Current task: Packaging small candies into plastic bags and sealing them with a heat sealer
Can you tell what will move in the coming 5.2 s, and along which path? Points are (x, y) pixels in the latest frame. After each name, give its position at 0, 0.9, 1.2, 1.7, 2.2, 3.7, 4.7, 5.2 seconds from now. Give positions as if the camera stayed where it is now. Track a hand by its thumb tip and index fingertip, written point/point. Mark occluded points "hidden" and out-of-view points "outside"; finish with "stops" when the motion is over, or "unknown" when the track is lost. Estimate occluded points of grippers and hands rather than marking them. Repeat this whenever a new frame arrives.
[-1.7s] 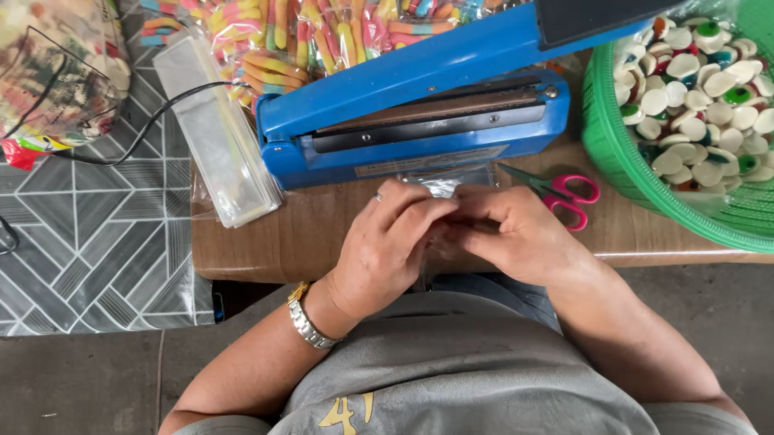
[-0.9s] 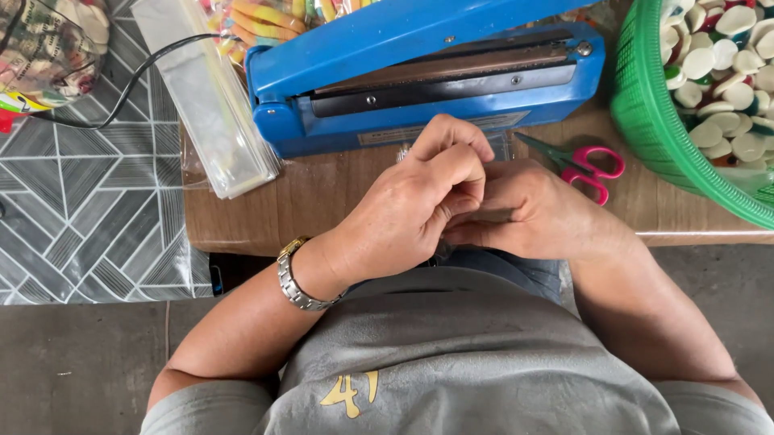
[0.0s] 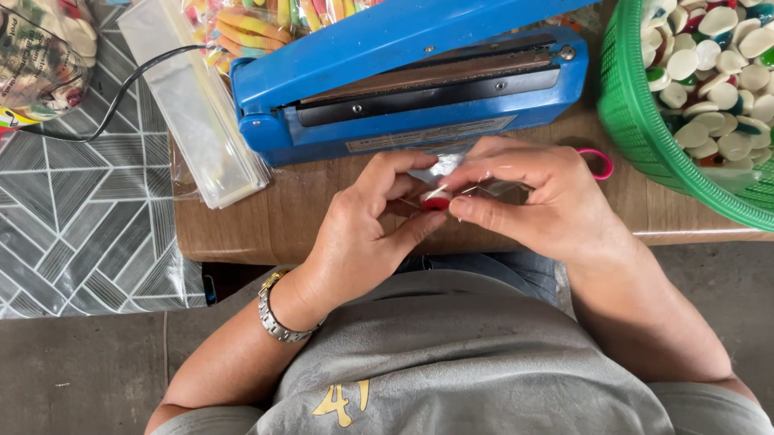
small clear plastic bag: (453, 197) (433, 187) (436, 180) (429, 190) (439, 193) (446, 201) (436, 189) (430, 198)
red and white eyeball candy: (435, 201) (420, 203) (419, 192) (408, 202) (424, 206) (432, 213) (421, 196) (419, 209)
left hand: (440, 217)/(430, 167) (414, 184)/(414, 138) (429, 206)/(419, 180) (427, 209)/(421, 173) (419, 193)/(422, 190) (430, 198)/(425, 199) (435, 205)/(420, 192) (415, 215)/(407, 178)
right hand: (452, 209)/(447, 187) (433, 201)/(425, 192) (431, 189)/(446, 178) (435, 197)/(410, 187) (453, 195)/(428, 190) (443, 212)/(442, 207) (450, 187)/(437, 175) (432, 215)/(419, 192)

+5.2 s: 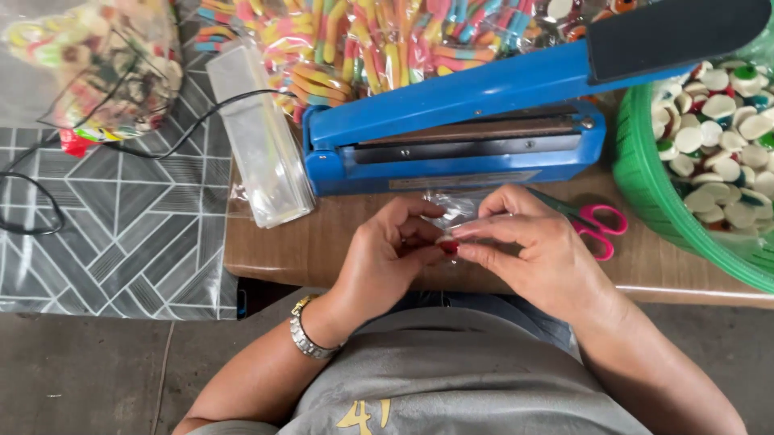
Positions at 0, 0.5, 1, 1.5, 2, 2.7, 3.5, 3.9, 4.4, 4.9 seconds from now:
small clear plastic bag: (460, 237) (458, 238) (465, 225) (458, 221) (461, 246) (472, 226) (461, 234) (452, 238) (457, 240) (467, 251)
red and white eyeball candy: (449, 245) (450, 239) (452, 233) (446, 230) (452, 251) (451, 231) (447, 231) (437, 237) (443, 238) (440, 257)
left hand: (444, 251)/(440, 217) (455, 250)/(445, 244) (467, 254)/(455, 216) (461, 244)/(446, 199) (450, 241)/(452, 239) (462, 251)/(450, 221) (445, 238)/(438, 236) (452, 256)/(451, 233) (440, 250)/(442, 214) (457, 272)/(460, 239)
right hand: (460, 252)/(451, 230) (458, 259)/(461, 238) (464, 231)/(470, 225) (459, 223)/(461, 219) (468, 247)/(455, 242) (483, 217)/(469, 219) (467, 233)/(450, 228) (464, 243)/(459, 247) (481, 242)/(458, 237) (473, 267)/(450, 258)

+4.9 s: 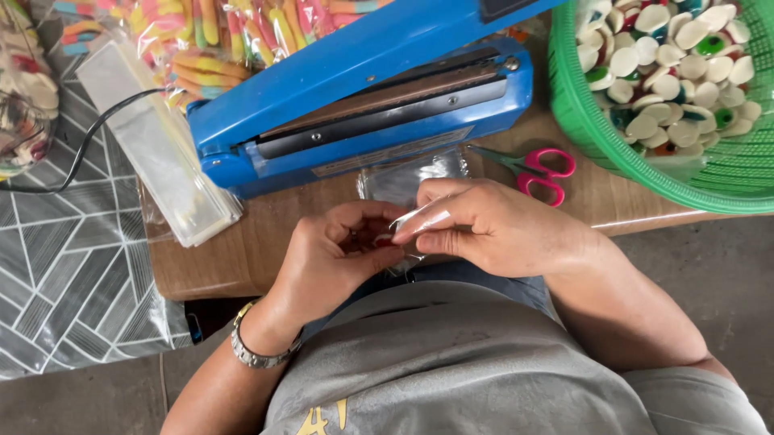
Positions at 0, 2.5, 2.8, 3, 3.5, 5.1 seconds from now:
small clear plastic bag: (411, 230) (446, 211) (445, 209) (448, 213) (453, 222) (447, 202)
red and white eyeball candy: (385, 240) (418, 240) (417, 237) (417, 239) (424, 247) (419, 234)
red and white eyeball candy: hidden hidden (658, 6) (655, 50) (494, 191) (438, 219)
left hand: (405, 254)/(403, 217) (423, 251)/(439, 210) (421, 249)/(437, 209) (422, 250)/(437, 210) (430, 259)/(447, 223) (426, 250)/(436, 217)

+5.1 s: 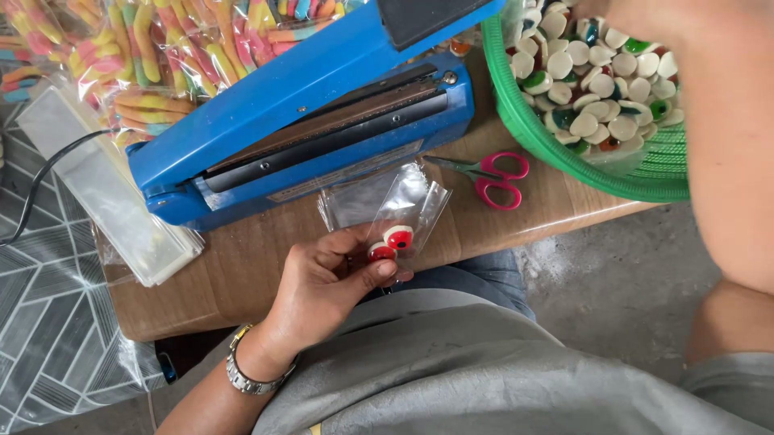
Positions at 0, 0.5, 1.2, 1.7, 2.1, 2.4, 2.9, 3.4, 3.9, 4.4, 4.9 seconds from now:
small clear plastic bag: (406, 220) (407, 218) (400, 222) (409, 240) (402, 237) (396, 243) (378, 235) (358, 234) (350, 223) (355, 226) (360, 168)
red and white eyeball candy: (382, 254) (381, 254) (374, 255) (385, 263) (380, 263) (382, 271) (366, 263) (355, 256) (344, 250) (353, 248) (366, 193)
red and white eyeball candy: (399, 237) (397, 237) (390, 240) (404, 250) (401, 250) (399, 255) (379, 245) (364, 241) (352, 234) (361, 234) (371, 170)
red and white eyeball candy: hidden hidden (608, 41) (436, 200) (405, 214) (396, 225) (381, 223) (361, 224) (351, 220) (355, 224) (355, 147)
left hand: (390, 269)/(398, 235) (389, 268)/(397, 228) (385, 268)/(392, 229) (396, 281)/(404, 245) (393, 277)/(398, 240) (404, 274)/(404, 238) (394, 254)/(382, 233) (347, 225)/(356, 212) (333, 217)/(339, 207) (336, 218)/(343, 209) (370, 203)/(372, 184)

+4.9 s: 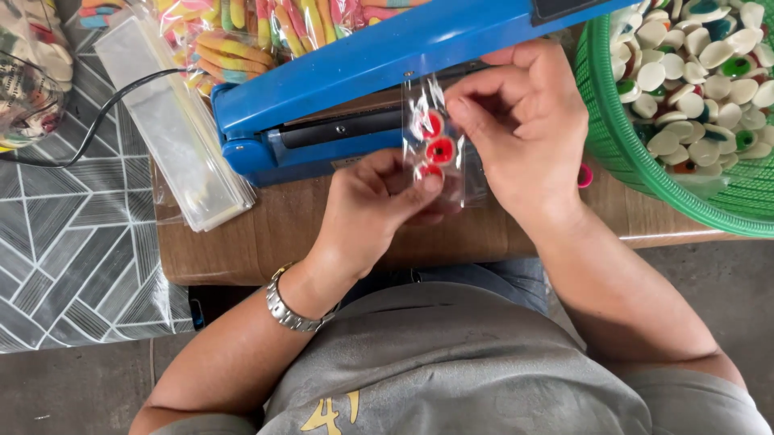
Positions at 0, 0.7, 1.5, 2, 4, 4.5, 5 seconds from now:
small clear plastic bag: (433, 145) (435, 135) (430, 132) (423, 139) (421, 133) (423, 141) (420, 144)
red and white eyeball candy: (440, 150) (442, 140) (429, 139) (423, 144) stops
red and white eyeball candy: (429, 123) (428, 116) (421, 112) (417, 115) stops
blue heat sealer arm: (440, 39) (440, 39) (440, 39) (440, 39) hidden hidden (452, 73)
left hand: (436, 182)/(436, 165) (447, 157)/(451, 155) (427, 149)/(436, 158) (436, 158)/(430, 171) (431, 158)/(437, 159) (432, 157)/(438, 152) (428, 161)/(434, 162)
right hand: (454, 102)/(489, 71) (469, 170)/(427, 75) (447, 142)/(446, 145) (474, 113)/(433, 83) unknown

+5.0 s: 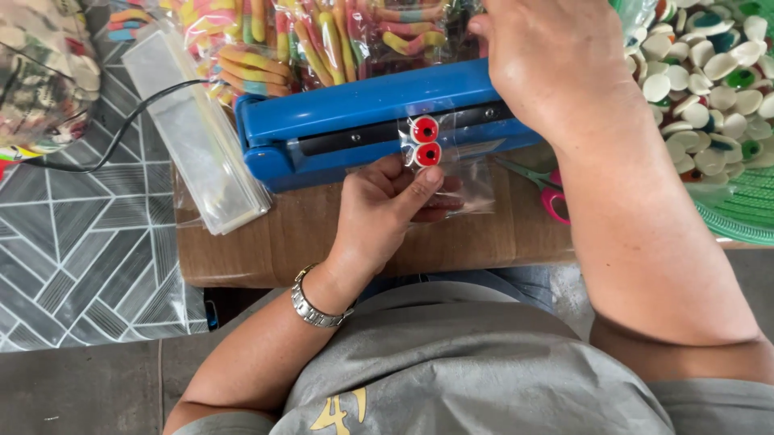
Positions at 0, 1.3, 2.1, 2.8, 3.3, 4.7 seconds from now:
blue heat sealer arm: (460, 87) (459, 91) (468, 67) (460, 80) (456, 85) (455, 90)
right hand: (483, 21)/(490, 9) (488, 15)/(499, 21) (508, 84)/(525, 26) unknown

